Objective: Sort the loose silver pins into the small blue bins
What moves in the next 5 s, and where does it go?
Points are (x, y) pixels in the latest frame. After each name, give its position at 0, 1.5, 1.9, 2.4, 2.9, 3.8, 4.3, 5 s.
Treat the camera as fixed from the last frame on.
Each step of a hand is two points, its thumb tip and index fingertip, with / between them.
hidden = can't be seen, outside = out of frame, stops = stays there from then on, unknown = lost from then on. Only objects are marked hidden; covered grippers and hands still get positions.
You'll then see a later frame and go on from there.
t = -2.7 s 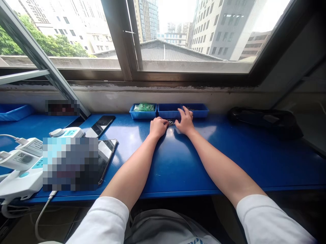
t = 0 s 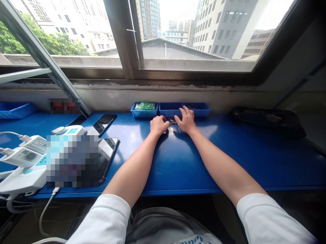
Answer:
silver pin: hidden (174, 118) (173, 118) (173, 118) (178, 109) hidden hidden hidden
left hand: (166, 122)/(166, 122) (171, 120)/(172, 118) (171, 119)/(173, 120) (170, 118)/(172, 119) (167, 118)/(169, 114) (166, 123)/(169, 122) (168, 124)/(172, 123) (170, 120)/(172, 121)
right hand: (175, 117)/(178, 110) (177, 116)/(177, 121) (175, 117)/(177, 123) (176, 116)/(175, 119) (181, 115)/(180, 111) (174, 122)/(173, 115) (174, 122)/(172, 123) (175, 119)/(173, 118)

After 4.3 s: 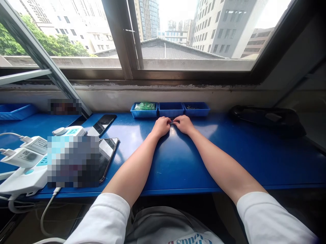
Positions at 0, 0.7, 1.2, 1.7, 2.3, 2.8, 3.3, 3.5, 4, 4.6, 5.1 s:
left hand: (168, 124)/(171, 123) (170, 119)/(171, 121) (170, 119)/(171, 118) (168, 117)/(170, 119) (170, 122)/(169, 120) (170, 123)/(170, 124) (169, 121)/(170, 122) (169, 120)/(171, 121) (169, 119)/(172, 120) (169, 118)/(171, 118) (167, 117)/(168, 120)
right hand: (174, 122)/(172, 123) (174, 119)/(172, 118) (175, 115)/(175, 121) (173, 118)/(173, 115) (174, 119)/(177, 108) (175, 119)/(176, 113) (173, 122)/(172, 122) (173, 120)/(172, 122) (174, 118)/(174, 122) (175, 117)/(175, 123) (173, 117)/(171, 116)

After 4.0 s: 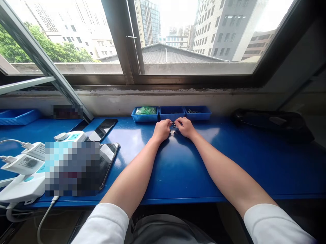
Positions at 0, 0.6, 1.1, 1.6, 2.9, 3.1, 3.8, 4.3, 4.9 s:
silver pin: (173, 123) (173, 122) (171, 121) (175, 112) hidden hidden hidden hidden hidden
left hand: (170, 123)/(173, 125) (170, 122)/(172, 123) (168, 121)/(169, 125) (170, 122)/(168, 120) (174, 128)/(172, 127) (174, 128)/(173, 127) (174, 128)/(173, 127) (171, 125)/(174, 126) (170, 121)/(170, 125)
right hand: (175, 122)/(175, 126) (176, 121)/(176, 127) (175, 122)/(172, 120) (177, 120)/(177, 113) (178, 125)/(178, 119) (175, 127)/(175, 125) (176, 127)/(176, 127) (174, 125)/(173, 126) (175, 125)/(174, 125)

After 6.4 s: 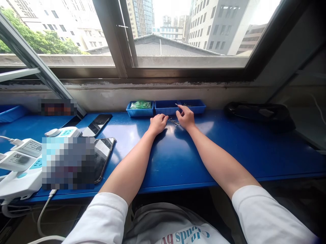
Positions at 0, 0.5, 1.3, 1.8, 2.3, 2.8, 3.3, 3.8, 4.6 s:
right hand: (178, 112)/(177, 105) (182, 116)/(189, 104) (170, 120)/(171, 117) (172, 120)/(171, 121) (170, 118)/(169, 120) (170, 117)/(170, 120) (172, 116)/(170, 119) (170, 119)/(169, 118) (173, 114)/(178, 106)

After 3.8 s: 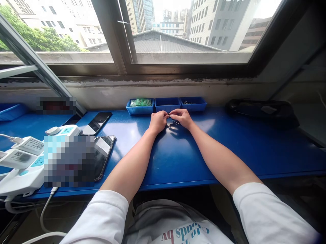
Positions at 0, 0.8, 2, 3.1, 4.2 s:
right hand: (170, 116)/(170, 115) (174, 111)/(178, 103) (171, 119)/(173, 116) (173, 116)/(171, 117) (170, 113)/(168, 114)

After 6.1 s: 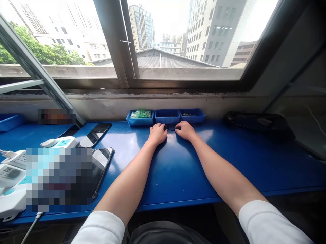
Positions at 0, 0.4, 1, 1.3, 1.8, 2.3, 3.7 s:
right hand: (176, 130)/(175, 130) (174, 129)/(173, 130) (173, 127)/(172, 128) (171, 126)/(170, 127) (171, 126)/(171, 128) (174, 125)/(172, 121) (176, 128)/(179, 131)

